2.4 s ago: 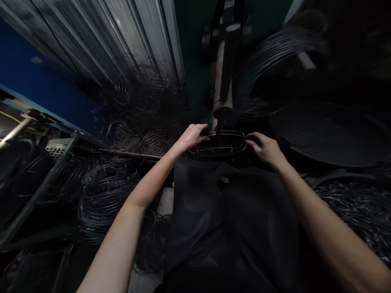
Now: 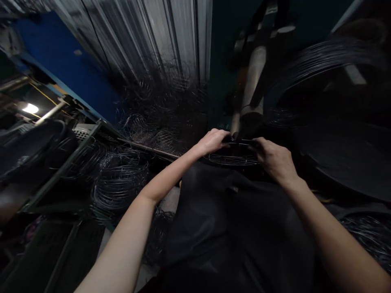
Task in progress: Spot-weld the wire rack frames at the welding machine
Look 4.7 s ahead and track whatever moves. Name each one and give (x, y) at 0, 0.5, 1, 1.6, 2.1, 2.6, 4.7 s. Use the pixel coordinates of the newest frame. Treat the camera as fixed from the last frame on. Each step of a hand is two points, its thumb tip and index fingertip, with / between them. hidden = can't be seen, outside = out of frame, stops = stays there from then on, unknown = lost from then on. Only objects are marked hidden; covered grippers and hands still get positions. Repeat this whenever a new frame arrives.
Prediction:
left hand: (227, 146)/(228, 141) (226, 143)/(227, 139) (222, 142)/(222, 137) (228, 145)/(230, 140) (226, 143)/(228, 139) (217, 142)/(217, 138) (231, 140)/(230, 136)
right hand: (251, 144)/(248, 143) (248, 140)/(251, 135) unknown

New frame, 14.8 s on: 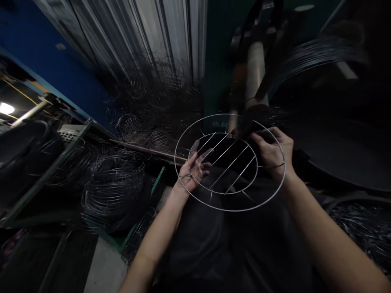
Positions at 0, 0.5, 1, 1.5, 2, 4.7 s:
left hand: (196, 155)/(199, 143) (199, 151)/(197, 140) (200, 149)/(196, 136) (199, 148)/(196, 134) (197, 153)/(191, 142) (185, 130)/(184, 126)

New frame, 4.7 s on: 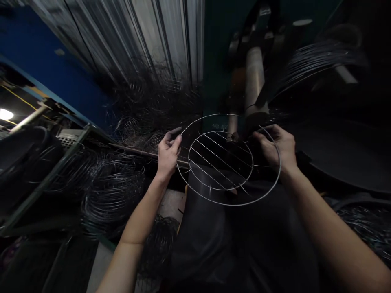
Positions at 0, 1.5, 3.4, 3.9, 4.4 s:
round wire rack frame: (225, 160) (219, 160) (220, 153) stops
left hand: (184, 134)/(183, 130) (181, 135)/(179, 133) (179, 135)/(176, 140) (178, 134)/(174, 139) (182, 110)/(178, 111)
right hand: (252, 134)/(256, 133) (249, 137)/(255, 142) (252, 136)/(257, 138) (250, 136)/(254, 137) unknown

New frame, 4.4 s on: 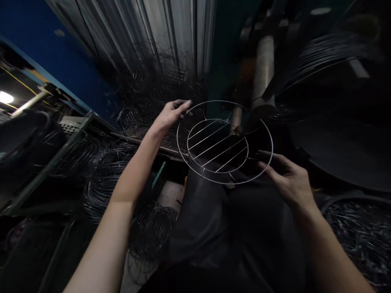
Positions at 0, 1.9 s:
left hand: (187, 101)/(183, 102) (195, 101)/(190, 102)

